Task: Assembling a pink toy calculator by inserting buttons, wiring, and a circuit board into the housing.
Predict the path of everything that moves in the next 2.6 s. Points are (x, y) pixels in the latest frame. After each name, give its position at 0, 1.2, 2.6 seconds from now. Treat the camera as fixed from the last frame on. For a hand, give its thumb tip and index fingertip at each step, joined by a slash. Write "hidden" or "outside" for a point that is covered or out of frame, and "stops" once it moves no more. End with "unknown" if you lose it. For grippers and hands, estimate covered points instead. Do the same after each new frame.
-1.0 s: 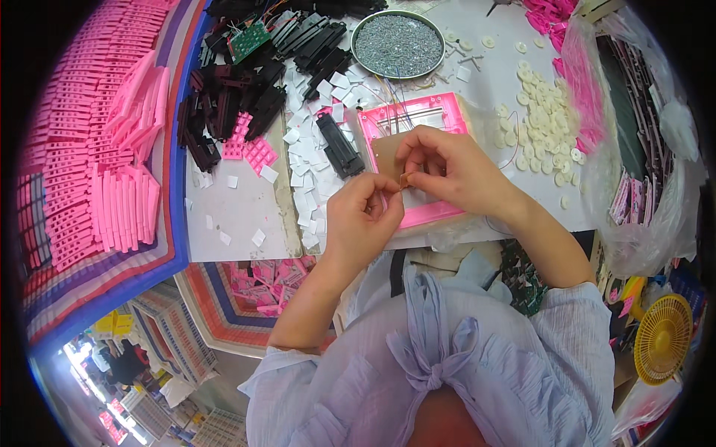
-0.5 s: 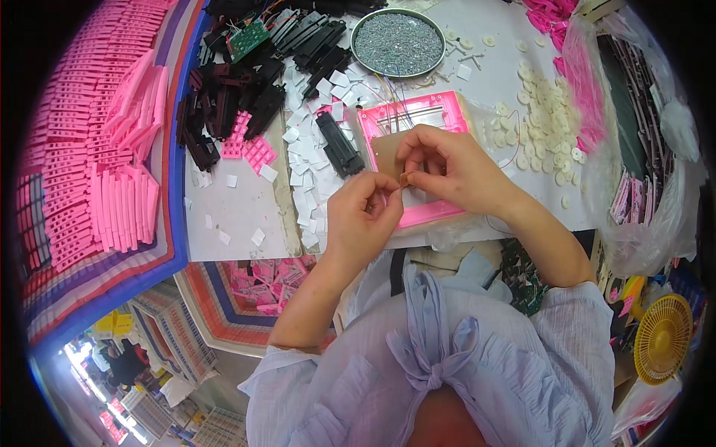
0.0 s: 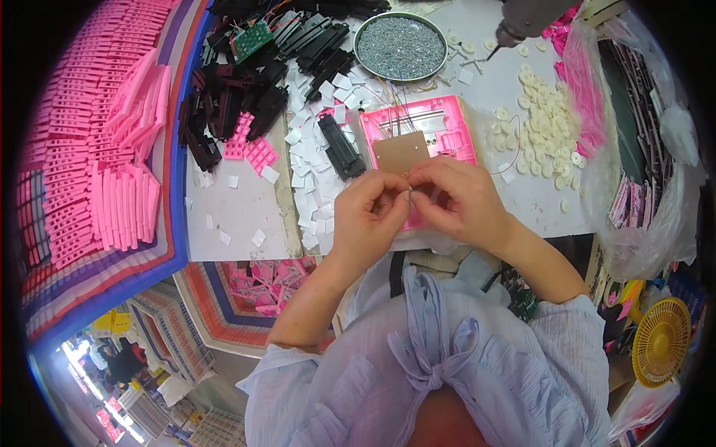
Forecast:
small brass buzzer disc with wires: (408, 188) (412, 197) (451, 194)
left hand: (402, 195)/(401, 191) (392, 185)/(391, 174) (430, 196)/(426, 189)
right hand: (421, 197)/(417, 185) (430, 218)/(421, 206) (463, 205)/(455, 184)

